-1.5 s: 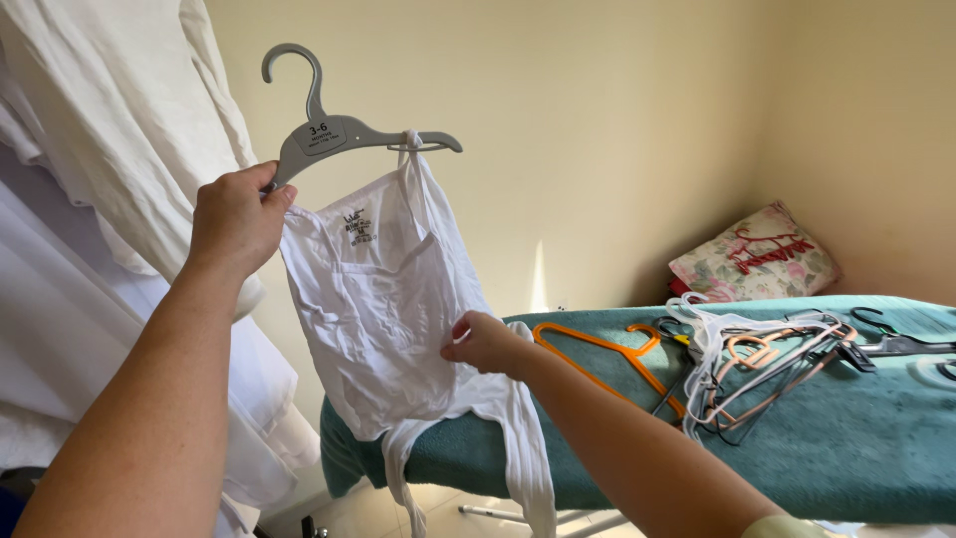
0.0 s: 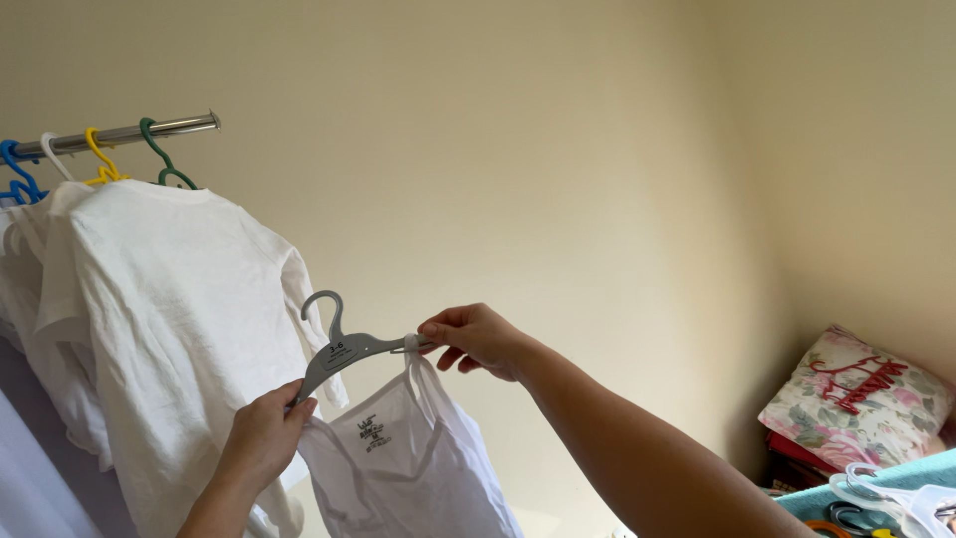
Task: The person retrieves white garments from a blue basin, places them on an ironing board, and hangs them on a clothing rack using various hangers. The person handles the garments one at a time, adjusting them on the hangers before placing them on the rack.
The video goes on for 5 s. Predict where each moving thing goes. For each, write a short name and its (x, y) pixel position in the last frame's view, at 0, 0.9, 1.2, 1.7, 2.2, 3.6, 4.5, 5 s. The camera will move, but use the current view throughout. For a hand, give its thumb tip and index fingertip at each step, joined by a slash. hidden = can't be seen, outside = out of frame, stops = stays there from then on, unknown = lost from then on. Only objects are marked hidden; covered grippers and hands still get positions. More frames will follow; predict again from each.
grey plastic hanger: (344, 353) (286, 152) (191, 56) (153, 72) (92, 126) hidden hidden hidden
white tank top with printed label: (403, 471) (410, 358) (293, 296) (290, 301) (234, 378) (205, 385) hidden hidden
left hand: (311, 401)/(305, 389) (284, 277)/(220, 238) (231, 246)/(167, 190) (188, 213)/(105, 161) (160, 281)/(76, 232) outside unknown
right hand: (424, 326)/(421, 334) (335, 117)/(331, 114) (229, 32)/(226, 23) (176, 52)/(171, 46) (102, 169)/(92, 130) outside unknown

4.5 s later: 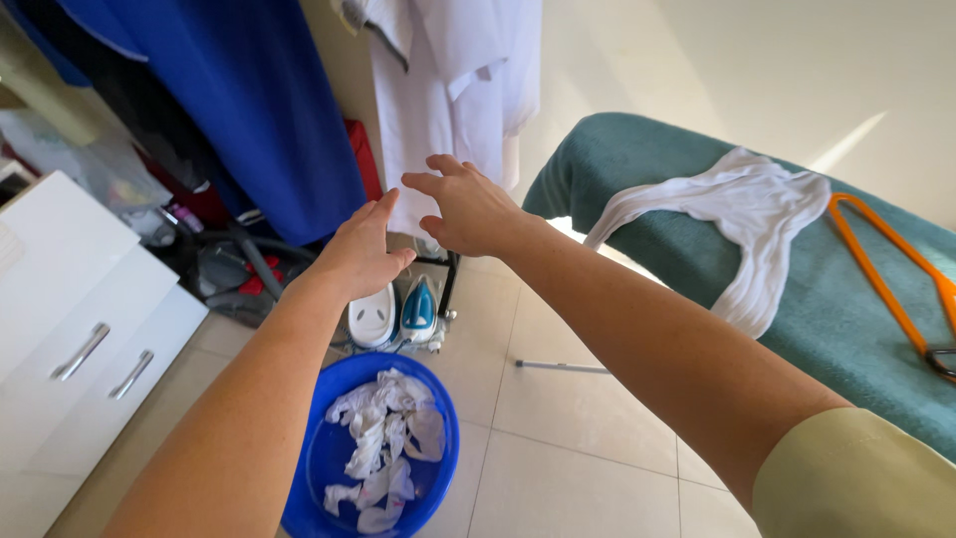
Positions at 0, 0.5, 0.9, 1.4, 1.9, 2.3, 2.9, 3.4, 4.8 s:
off-white camisole with thin straps: (403, 392) (403, 392) (403, 392) (403, 392) (402, 396) (380, 414) (365, 436) (330, 438) (308, 459)
white sleeveless undershirt: hidden hidden hidden hidden hidden hidden (359, 413) (359, 413) (305, 424)
left hand: (410, 255)/(389, 187) (340, 351)/(327, 300) (343, 403)/(332, 365) (343, 441)/(333, 415) (354, 447)/(346, 423) (356, 450)/(348, 419) (340, 435)/(334, 438) (308, 430)/(301, 426) (277, 424)/(274, 420)
right hand: (432, 229)/(405, 178) (363, 338)/(339, 305) (377, 390)/(364, 367) (395, 434)/(384, 419) (421, 422)/(420, 417) (359, 443)/(353, 437) (359, 476)/(356, 468) (376, 465)/(368, 455) (375, 476)/(380, 473)

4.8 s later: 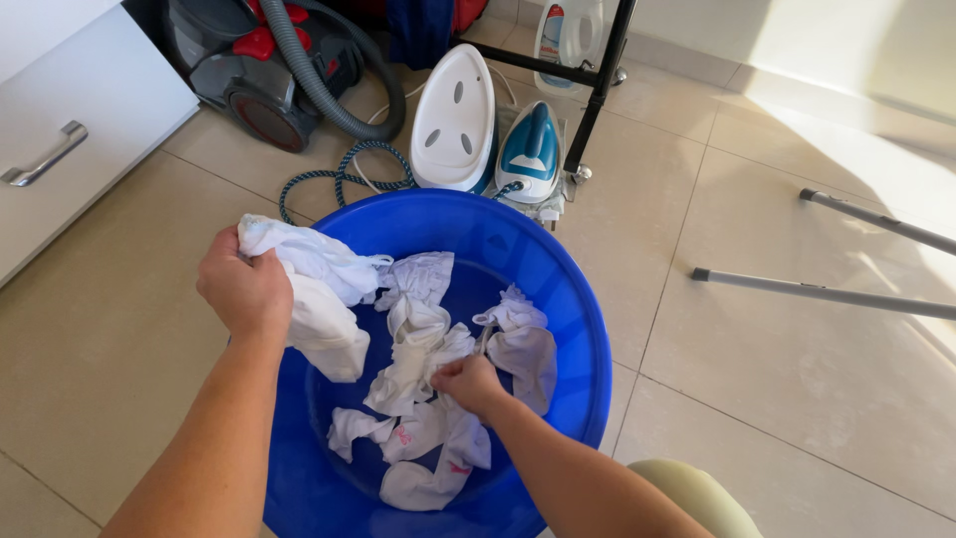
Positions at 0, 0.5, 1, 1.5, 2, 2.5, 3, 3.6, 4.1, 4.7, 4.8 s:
off-white camisole with thin straps: (323, 321) (322, 332) (319, 339) (364, 372) (357, 384) (322, 368) (326, 376) (306, 370) (315, 366) (301, 360) (296, 351)
white sleeveless undershirt: (321, 257) (324, 270) (324, 278) (395, 321) (373, 323) (309, 299) (314, 307) (302, 304) (302, 299) (286, 278) (281, 263)
small white garment: (411, 359) (427, 331) (420, 338) (419, 342) (418, 346) (417, 350) (417, 350) (417, 350) (420, 346) (458, 288) (466, 293)
greyish white sock: (526, 363) (526, 363) (526, 363) (526, 363) (526, 363) (514, 362) (506, 363) (474, 396) (467, 404) (458, 414) (458, 414)
left hand: (261, 232)/(258, 227) (263, 240)/(255, 245) (262, 243)/(253, 255) (366, 306)/(370, 292) (356, 307)/(333, 293) (290, 287)/(262, 282) (296, 293)/(266, 289) (265, 291)/(234, 289) (271, 284)/(240, 283) (250, 256)/(212, 257) (243, 240)/(205, 243)
right hand: (436, 383)/(444, 382) (470, 271)/(472, 272) (469, 279)/(478, 276) (375, 292)/(393, 283) (418, 338)/(421, 334) (473, 396)/(473, 392) (458, 359)/(444, 325) (446, 463)/(427, 467) (455, 386)/(436, 368) (486, 272)/(474, 257) (484, 258)/(470, 239)

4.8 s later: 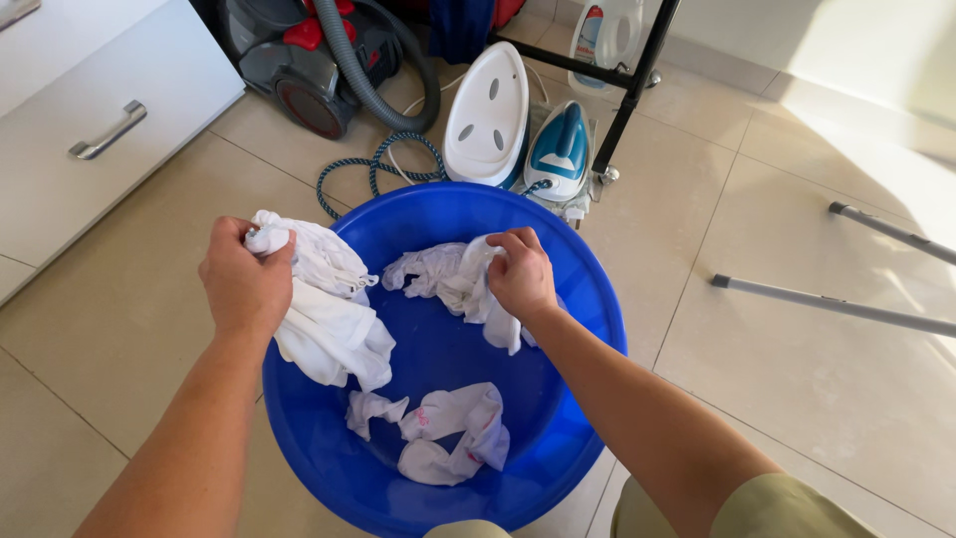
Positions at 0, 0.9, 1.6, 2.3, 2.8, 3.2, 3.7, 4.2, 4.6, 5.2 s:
off-white camisole with thin straps: (332, 336) (295, 145) hidden hidden hidden hidden hidden outside outside hidden
white sleeveless undershirt: (326, 259) outside hidden hidden hidden hidden hidden hidden hidden hidden
small white garment: (485, 291) outside hidden hidden hidden hidden hidden hidden hidden hidden
left hand: (290, 235)/(257, 236) outside unknown
right hand: (502, 259)/(490, 241) outside unknown

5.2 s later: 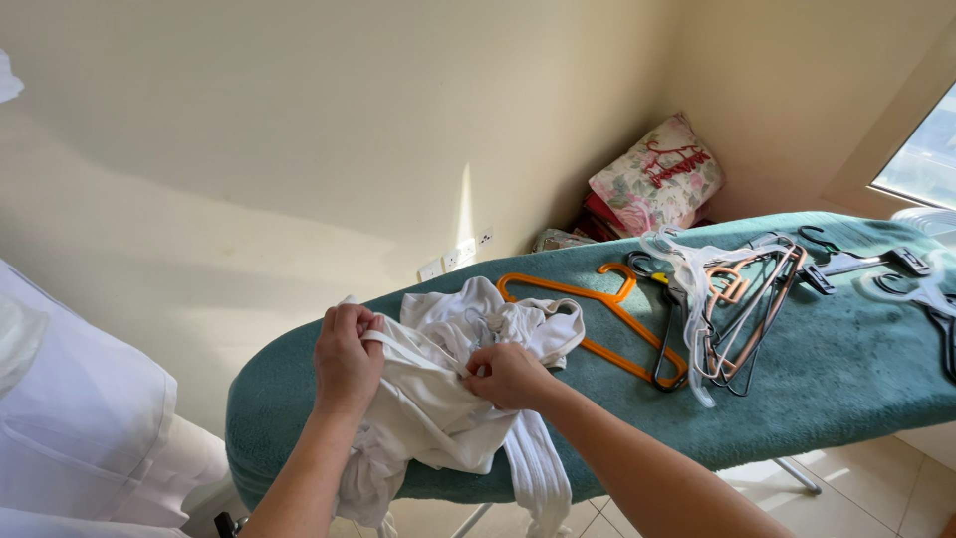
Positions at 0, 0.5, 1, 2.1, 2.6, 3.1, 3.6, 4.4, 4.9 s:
off-white camisole with thin straps: (433, 396) (556, 367) (805, 372) (857, 406) (867, 405) (859, 412) (863, 409) (814, 357) (765, 361)
black plastic hanger: (941, 317) (941, 317) (941, 317) (941, 317) (941, 317) (919, 303) (836, 265) (792, 233) (720, 206)
clear plastic hanger: (926, 293) (926, 293) (926, 293) (926, 293) (926, 293) (904, 297) hidden hidden (808, 322)
left hand: (380, 318)/(368, 321) (582, 247)/(566, 249) (911, 223)/(895, 223) (874, 315)/(881, 316) (843, 321)/(851, 313) (849, 331)/(860, 322) (829, 328)/(835, 317) (713, 239)/(696, 244) (638, 219)/(621, 220)
right hand: (467, 387)/(470, 381) (639, 267)/(609, 267) (887, 259)/(897, 235) (922, 365)/(938, 351) (924, 359)/(945, 360) (926, 375)/(931, 373) (924, 345)/(937, 348) (882, 301)/(916, 301) (806, 275)/(811, 250)

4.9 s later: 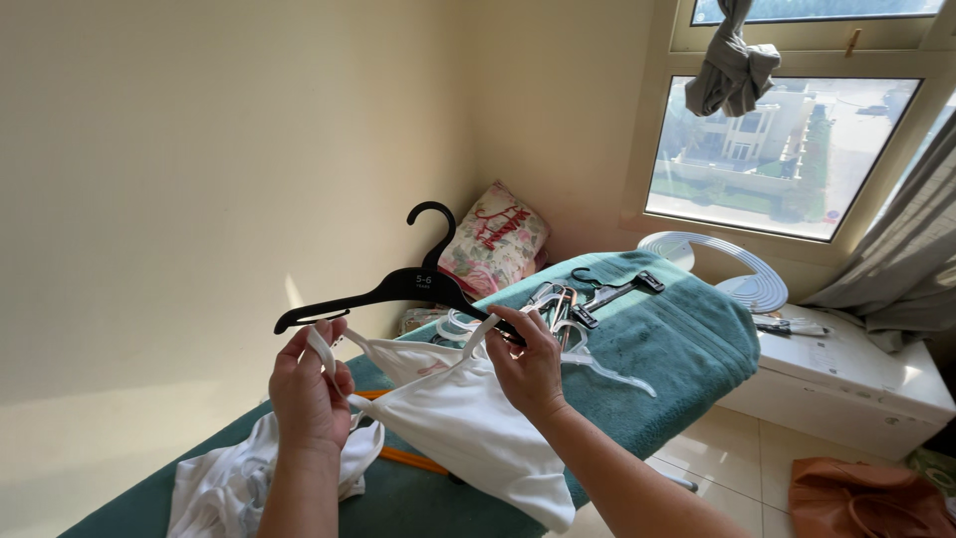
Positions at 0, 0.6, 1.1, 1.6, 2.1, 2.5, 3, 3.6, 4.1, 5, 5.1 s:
off-white camisole with thin straps: (471, 426) (329, 488) (303, 492) (212, 536) outside outside outside outside outside outside outside
black plastic hanger: (421, 284) (292, 331) (223, 345) (134, 369) (75, 404) (55, 431) (49, 443) (35, 460) outside outside outside
left hand: (319, 324)/(318, 325) (200, 374)/(151, 368) (111, 418)/(64, 437) outside outside outside outside outside outside outside outside
right hand: (490, 333)/(489, 309) (369, 370)/(367, 346) (288, 398)/(289, 381) (218, 420)/(218, 400) (172, 441)/(173, 427) (154, 452)/(156, 428) (162, 445)/(186, 406) (105, 473)/(111, 459) (123, 457)/(126, 443) (145, 445)/(158, 446) (114, 470)/(131, 463)

